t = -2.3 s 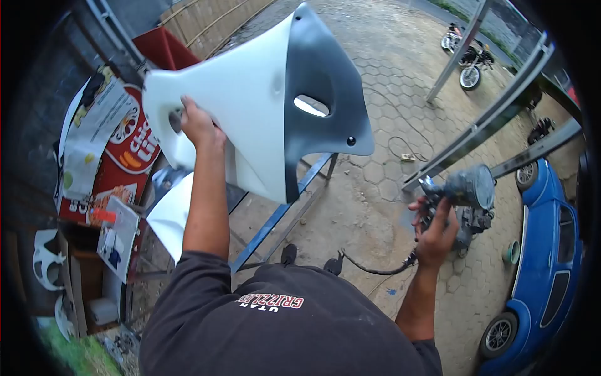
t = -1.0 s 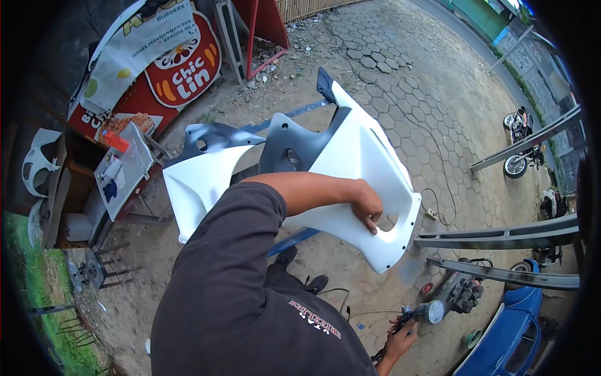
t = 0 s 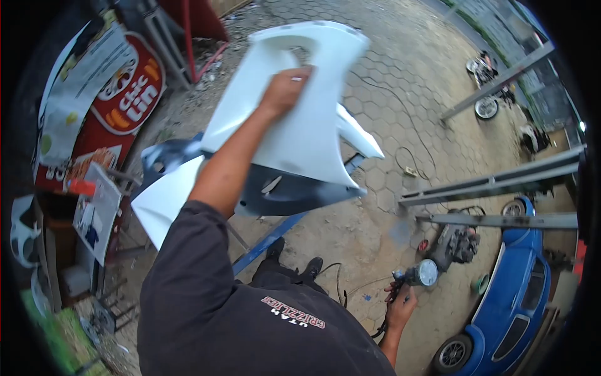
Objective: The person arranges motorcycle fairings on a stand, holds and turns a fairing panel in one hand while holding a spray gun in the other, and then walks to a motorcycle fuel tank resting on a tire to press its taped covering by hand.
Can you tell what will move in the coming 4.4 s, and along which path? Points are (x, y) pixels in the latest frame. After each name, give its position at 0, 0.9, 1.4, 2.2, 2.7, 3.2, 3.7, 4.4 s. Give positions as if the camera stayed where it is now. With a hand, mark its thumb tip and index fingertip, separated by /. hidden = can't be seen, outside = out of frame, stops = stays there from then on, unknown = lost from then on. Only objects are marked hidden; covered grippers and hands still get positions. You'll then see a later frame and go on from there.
wide white and gray side fairing: (286, 127) (278, 162) stops
long white tail panel with black tip: (349, 127) (349, 127) (349, 127) (349, 127) (349, 127) (349, 127) (379, 116) (378, 114)
paint spray gun with cup: (411, 278) (404, 282) (404, 282) (401, 282) (399, 284) (415, 250) (436, 228) (436, 224)
left hand: (311, 72)/(313, 75) (265, 109)/(262, 120) (269, 115)/(267, 127) (268, 115)/(266, 128) (270, 125)/(257, 128) (327, 121)/(314, 118) (318, 109)/(305, 112) (319, 107)/(310, 109)
right hand: (405, 283)/(395, 280) (401, 285)/(391, 283) (400, 284)/(389, 282) (398, 285)/(387, 284) (396, 286)/(385, 284) (408, 252)/(406, 243) (432, 230)/(430, 222) (435, 224)/(431, 219)

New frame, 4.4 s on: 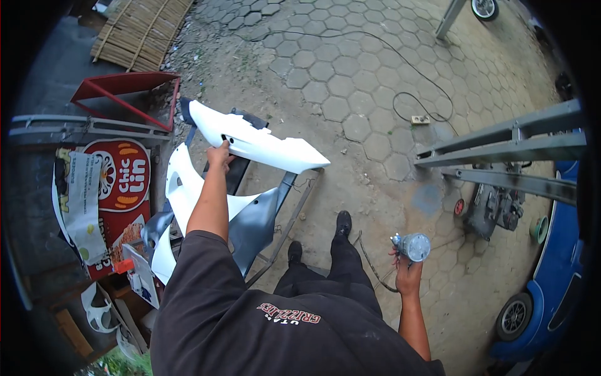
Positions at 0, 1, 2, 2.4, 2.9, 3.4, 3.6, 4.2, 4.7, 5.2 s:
long white tail panel with black tip: (249, 139) (159, 134) (140, 298) (142, 324) (164, 348) outside outside outside outside outside
paint spray gun with cup: (408, 248) (424, 237) (188, 346) (168, 361) (167, 355) (182, 364) (188, 373) (177, 375) outside outside
left hand: (227, 139)/(224, 143) (161, 149)/(147, 138) (155, 285)/(144, 282) (149, 316)/(145, 312) (171, 333)/(165, 335) outside outside outside outside outside
right hand: (403, 251)/(399, 241) (420, 244)/(403, 237) (188, 358)/(209, 338) (171, 370)/(186, 356) (169, 363)/(183, 357) (187, 371)/(193, 367) outside/(197, 374) outside outside outside

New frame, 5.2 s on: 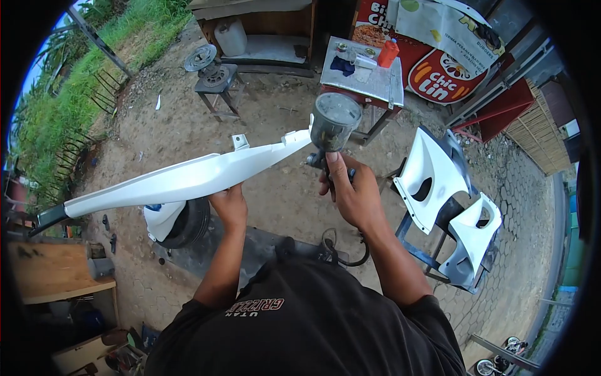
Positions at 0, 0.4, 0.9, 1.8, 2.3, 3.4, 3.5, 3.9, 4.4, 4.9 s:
long white tail panel with black tip: (202, 177) (219, 178) (249, 137) (232, 110) (238, 115) (238, 124) stops
paint spray gun with cup: (331, 136) (362, 148) (366, 135) (378, 115) (383, 124) (426, 145) (423, 143) (400, 141) (391, 139) (413, 141)
left hand: (240, 174)/(231, 167) (263, 176)/(253, 168) (282, 146)/(268, 134) (260, 121)/(255, 109) (262, 126)/(254, 111) (257, 133)/(244, 111) (257, 133)/(244, 112) (256, 132)/(242, 110) (258, 130)/(250, 110) (257, 130)/(247, 108)
right hand: (329, 153)/(325, 177) (369, 165)/(358, 184) (371, 150)/(362, 173) (373, 128)/(360, 150) (380, 136)/(368, 158) (420, 156)/(399, 168) (417, 155)/(396, 169) (399, 157)/(383, 174) (393, 159)/(386, 179) (410, 156)/(400, 171)

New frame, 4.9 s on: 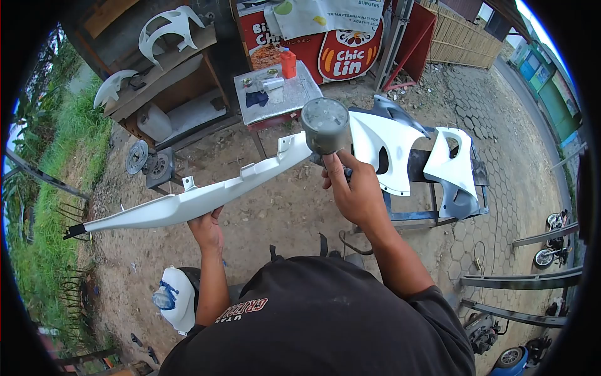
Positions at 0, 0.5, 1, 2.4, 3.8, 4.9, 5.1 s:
long white tail panel with black tip: (190, 203) (191, 199) (199, 197) (207, 188) (209, 189) (238, 166) (242, 166)
paint spray gun with cup: (326, 139) (375, 124) (351, 129) (374, 140) (399, 132) (384, 148) (397, 131)
left hand: (208, 202)/(191, 188) (194, 205)/(185, 192) (194, 201)/(182, 188) (197, 198)/(194, 186) (198, 197)/(188, 183) (222, 202)/(232, 194) (227, 204)/(236, 196)
right hand: (328, 154)/(333, 170) (373, 136)/(360, 157) (352, 142)/(337, 170) (374, 154)/(361, 173) (397, 144)/(377, 168) (386, 165)/(371, 179) (396, 150)/(377, 165)

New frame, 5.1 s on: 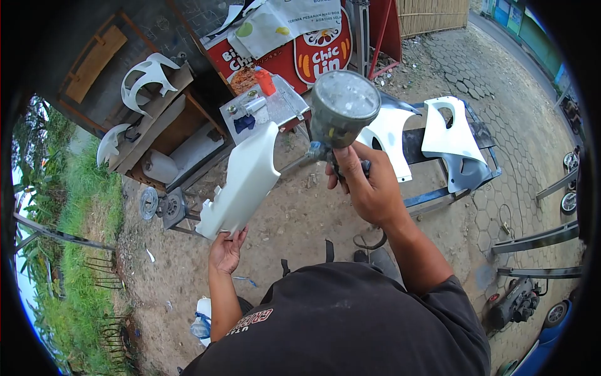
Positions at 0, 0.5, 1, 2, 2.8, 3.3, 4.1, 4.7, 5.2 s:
long white tail panel with black tip: (235, 193) (240, 191) (240, 189) (212, 216) (216, 212) (219, 210) (221, 210) (222, 209) (219, 213)
paint spray gun with cup: (338, 126) (332, 130) (331, 133) (312, 148) (323, 147) (326, 147) (321, 150) (315, 147) (340, 136)
left hand: (228, 231)/(236, 221) (233, 231)/(242, 222) (236, 229)/(247, 220) (221, 224)/(216, 218) (221, 224)/(213, 219) (221, 225)/(221, 220) stops
right hand: (338, 147)/(331, 166) (335, 150)/(331, 174) (332, 154)/(326, 170) (312, 164)/(317, 183) (322, 162)/(324, 180) (326, 161)/(328, 181) (324, 164)/(325, 185) (317, 161)/(318, 184) (339, 148)/(336, 173)

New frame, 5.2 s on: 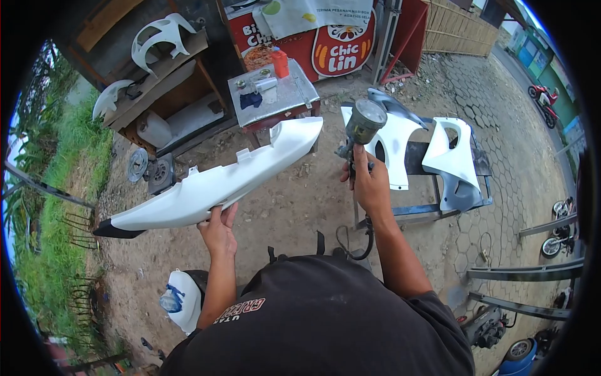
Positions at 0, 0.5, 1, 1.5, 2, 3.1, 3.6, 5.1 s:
long white tail panel with black tip: (214, 186) (209, 190) (209, 192) (213, 192) (217, 189) (233, 181) (236, 177) (144, 191)
paint spray gun with cup: (360, 133) (340, 137) (349, 143) (342, 148) (335, 154) (353, 153) (364, 156) (366, 180)
left hand: (219, 203)/(214, 198) (218, 204)/(212, 200) (217, 206)/(212, 202) (220, 204)/(215, 201) (221, 204)/(218, 200) (224, 202)/(224, 197) (225, 201)/(228, 197) (199, 204)/(173, 212)
right hand: (357, 145)/(346, 168) (338, 148)/(327, 173) (349, 154)/(337, 178) (341, 163)/(333, 184) (335, 168)/(330, 188) (350, 165)/(336, 183) (361, 166)/(346, 181) (363, 186)/(347, 198)

